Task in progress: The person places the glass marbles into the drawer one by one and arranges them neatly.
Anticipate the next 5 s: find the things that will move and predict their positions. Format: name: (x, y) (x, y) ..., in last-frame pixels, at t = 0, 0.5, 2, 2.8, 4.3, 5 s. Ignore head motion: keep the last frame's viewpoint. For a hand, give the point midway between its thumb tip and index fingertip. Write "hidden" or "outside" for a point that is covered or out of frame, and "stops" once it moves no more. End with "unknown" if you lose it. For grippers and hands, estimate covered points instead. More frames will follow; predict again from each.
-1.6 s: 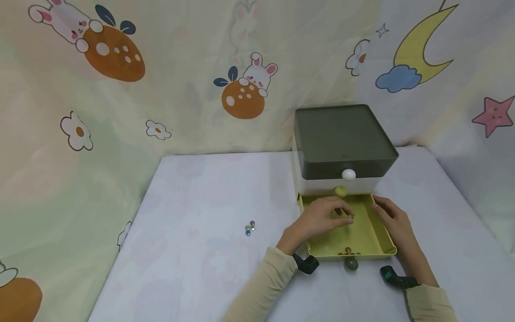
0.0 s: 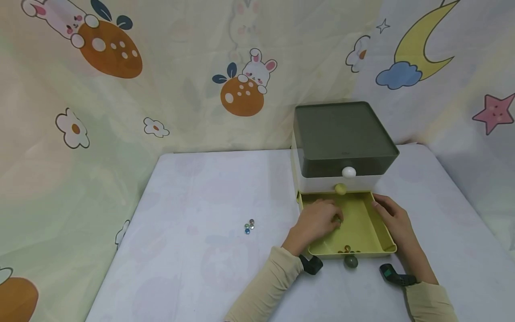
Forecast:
left hand: (344, 225) (348, 224) (286, 216) (250, 223) (250, 228) (249, 228)

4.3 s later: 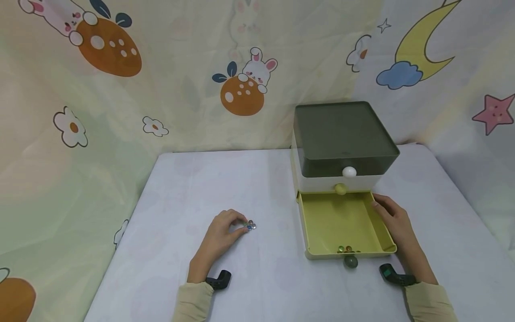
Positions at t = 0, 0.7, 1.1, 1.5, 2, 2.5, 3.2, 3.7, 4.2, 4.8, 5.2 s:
pale green glass marble: (245, 224) (245, 225) (245, 223) (252, 218) (285, 211) (328, 210) (338, 216) (334, 217) (335, 228) (336, 240) (337, 248)
left hand: (249, 228) (249, 228) (249, 226) (255, 222) (289, 214) (332, 214) (343, 220) (339, 222) (336, 229) (339, 222) (326, 215)

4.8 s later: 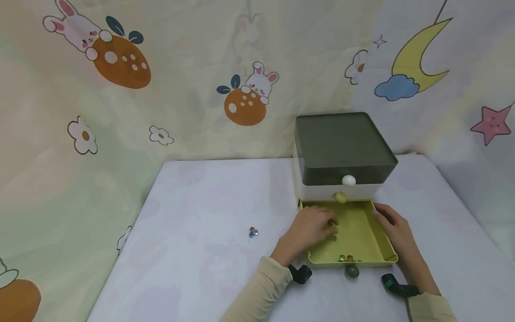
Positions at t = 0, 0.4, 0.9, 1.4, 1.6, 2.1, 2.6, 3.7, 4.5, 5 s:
left hand: (340, 230) (327, 222) (288, 226) (265, 226) (260, 230) (256, 236) (256, 234) (258, 233) (256, 233) (249, 234)

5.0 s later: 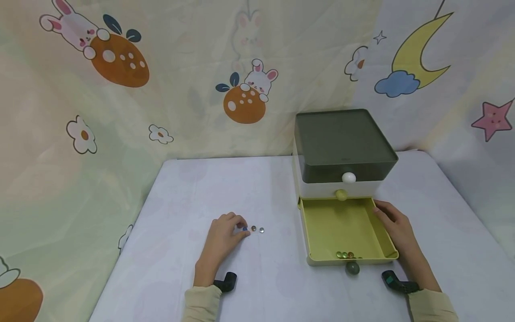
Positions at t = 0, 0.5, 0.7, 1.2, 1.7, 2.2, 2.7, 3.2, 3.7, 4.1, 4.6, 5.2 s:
blue glass marble: (245, 229) (247, 224) (254, 219) (292, 213) (317, 215) (331, 221) (334, 227) (329, 232) (327, 236) (326, 237) (344, 248) (344, 248)
left hand: (249, 232) (250, 227) (258, 224) (297, 217) (324, 219) (338, 225) (339, 231) (336, 237) (332, 241) (333, 241) (340, 232) (316, 223)

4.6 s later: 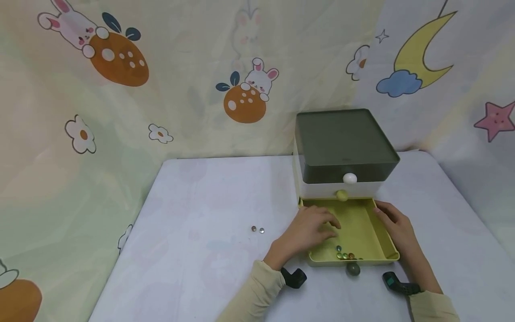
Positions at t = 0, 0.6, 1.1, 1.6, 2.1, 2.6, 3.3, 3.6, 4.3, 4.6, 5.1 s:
amber glass marble: (253, 229) (253, 229) (253, 229) (253, 229) (253, 229) (253, 229) (254, 229) (254, 227) (270, 215) (291, 214) (330, 220)
left hand: (341, 233) (317, 224) (291, 225) (270, 224) (260, 227) (259, 234) (258, 233) (257, 230) (274, 218) (295, 217) (334, 222)

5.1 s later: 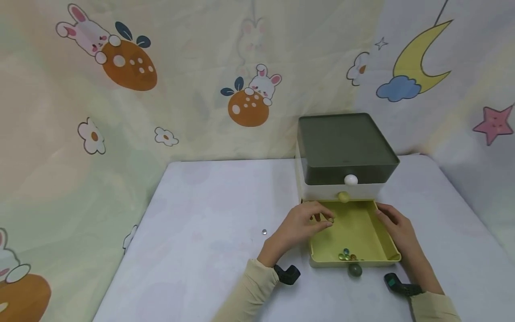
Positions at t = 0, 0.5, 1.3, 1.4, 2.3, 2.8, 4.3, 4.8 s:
amber glass marble: (332, 220) (341, 225) (338, 235) (338, 236) (336, 240) (343, 251) stops
left hand: (336, 223) (345, 228) (341, 238) (340, 238) (341, 238) (340, 229) (270, 232) (269, 239)

